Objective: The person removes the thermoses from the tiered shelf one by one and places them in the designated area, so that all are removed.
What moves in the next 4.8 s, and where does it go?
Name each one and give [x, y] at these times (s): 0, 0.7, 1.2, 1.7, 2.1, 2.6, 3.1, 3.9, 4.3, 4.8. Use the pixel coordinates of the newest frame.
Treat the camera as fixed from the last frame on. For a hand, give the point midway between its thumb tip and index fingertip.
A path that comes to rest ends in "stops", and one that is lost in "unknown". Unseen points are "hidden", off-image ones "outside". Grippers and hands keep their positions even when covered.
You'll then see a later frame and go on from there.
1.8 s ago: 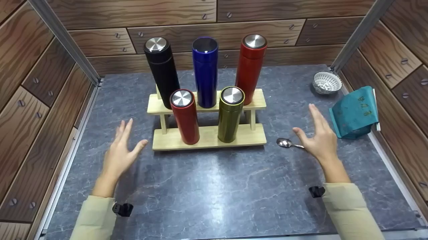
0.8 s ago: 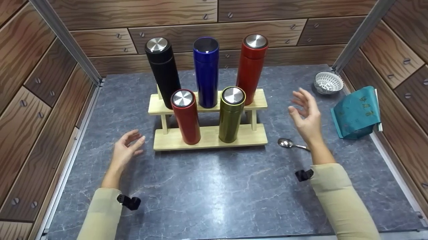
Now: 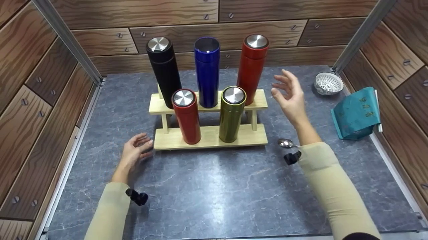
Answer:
red thermos with steel cap: [251, 70] [251, 70] [252, 70] [252, 71] [255, 71] [269, 68] [284, 62] [292, 71] [289, 78] [284, 86]
left hand: [158, 140] [163, 141] [165, 140] stops
right hand: [281, 85] [266, 73] [259, 72] [256, 73] [260, 73] [274, 68] [290, 64] [298, 72] [294, 77] [291, 85]

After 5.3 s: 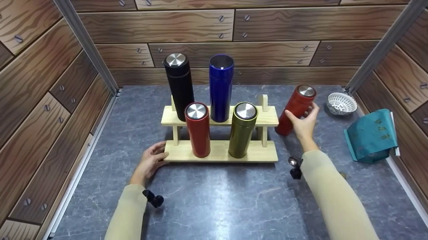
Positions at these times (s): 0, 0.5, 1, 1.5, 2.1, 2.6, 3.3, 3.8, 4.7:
right hand: [301, 109] [299, 113] [303, 118] [305, 120] [301, 118] [294, 114] [279, 97] [262, 86] [241, 73]

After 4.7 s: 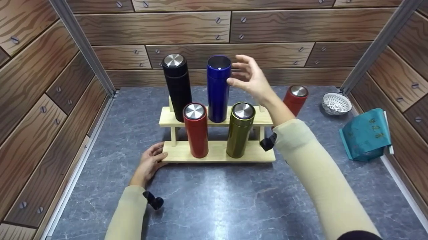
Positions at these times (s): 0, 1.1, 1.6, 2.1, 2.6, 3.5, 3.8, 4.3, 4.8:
blue thermos: [218, 89] [219, 90] [230, 88] [240, 86] [250, 86] [271, 96] [278, 100] [292, 104] [309, 111]
right hand: [238, 74] [224, 76] [236, 73] [248, 74] [259, 75] [281, 83] [289, 87] [307, 93] [320, 100]

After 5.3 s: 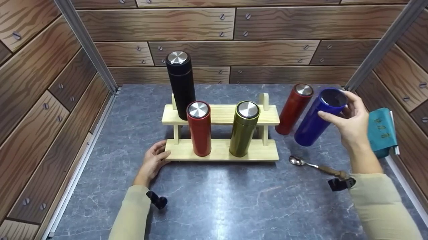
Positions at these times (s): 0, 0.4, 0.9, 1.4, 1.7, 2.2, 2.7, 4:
right hand: [332, 108] [335, 109] [332, 105] [330, 102] [328, 103] [330, 105] [337, 117] [310, 116]

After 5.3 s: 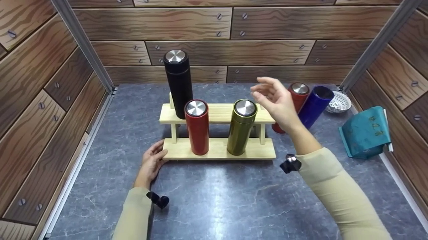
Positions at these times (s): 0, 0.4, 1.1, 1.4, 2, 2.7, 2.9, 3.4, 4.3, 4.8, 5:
black thermos with steel cap: [180, 84] [180, 84] [180, 84] [180, 84] [180, 84] [182, 84] [182, 81] [195, 76] [234, 72] [256, 73] [264, 79]
right hand: [260, 93] [247, 82] [222, 72] [208, 67] [191, 66] [186, 69] [187, 67] [200, 63] [244, 59] [270, 63] [277, 68]

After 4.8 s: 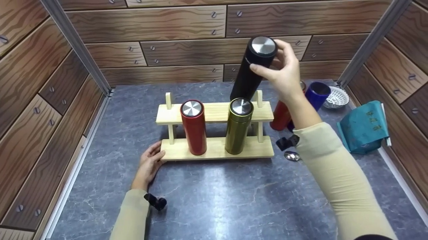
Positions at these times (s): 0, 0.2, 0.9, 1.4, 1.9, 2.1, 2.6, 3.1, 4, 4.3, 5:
black thermos with steel cap: [251, 71] [260, 77] [289, 86] [305, 96] [317, 106] [322, 108] [329, 115] [335, 111] [330, 110] stops
right hand: [264, 61] [272, 66] [306, 76] [322, 85] [334, 96] [338, 100] [344, 107] [349, 101] [344, 100] [347, 100] [352, 113]

